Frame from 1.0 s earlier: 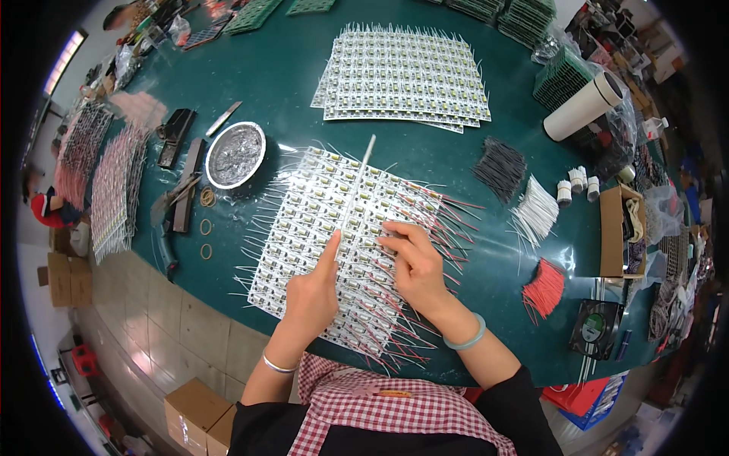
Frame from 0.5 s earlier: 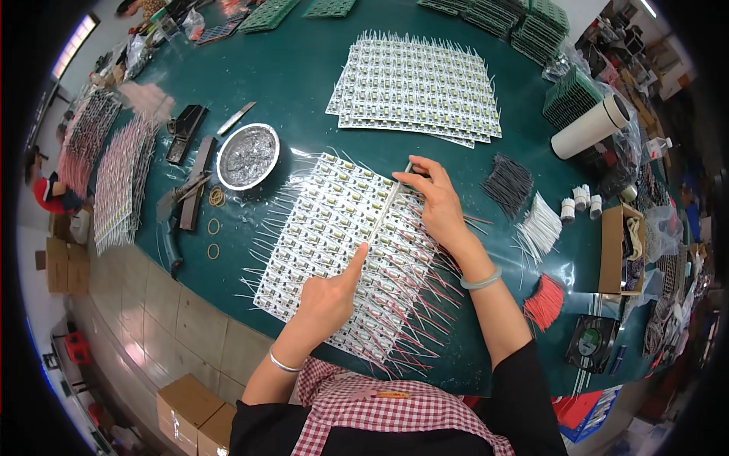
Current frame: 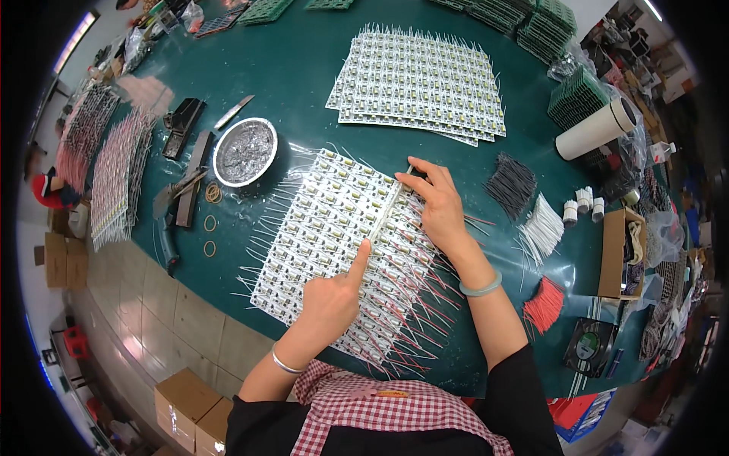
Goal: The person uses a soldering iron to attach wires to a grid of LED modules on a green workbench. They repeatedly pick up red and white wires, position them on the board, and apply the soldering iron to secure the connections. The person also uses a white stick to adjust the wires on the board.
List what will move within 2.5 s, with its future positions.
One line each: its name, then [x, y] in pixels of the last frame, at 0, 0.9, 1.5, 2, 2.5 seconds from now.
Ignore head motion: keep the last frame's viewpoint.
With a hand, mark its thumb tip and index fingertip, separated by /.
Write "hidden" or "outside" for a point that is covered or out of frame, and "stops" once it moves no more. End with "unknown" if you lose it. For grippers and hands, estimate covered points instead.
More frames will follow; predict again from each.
white stick: [391, 203] [391, 202] [308, 203] [308, 207] [297, 190]
left hand: [348, 285]/[364, 240] [356, 282]/[361, 240] [297, 282]/[289, 251] [296, 288]/[290, 257] [257, 246]/[258, 225]
right hand: [420, 196]/[402, 178] [400, 224]/[387, 195] [399, 260]/[397, 233] [383, 302]/[377, 259] [525, 269]/[537, 250]

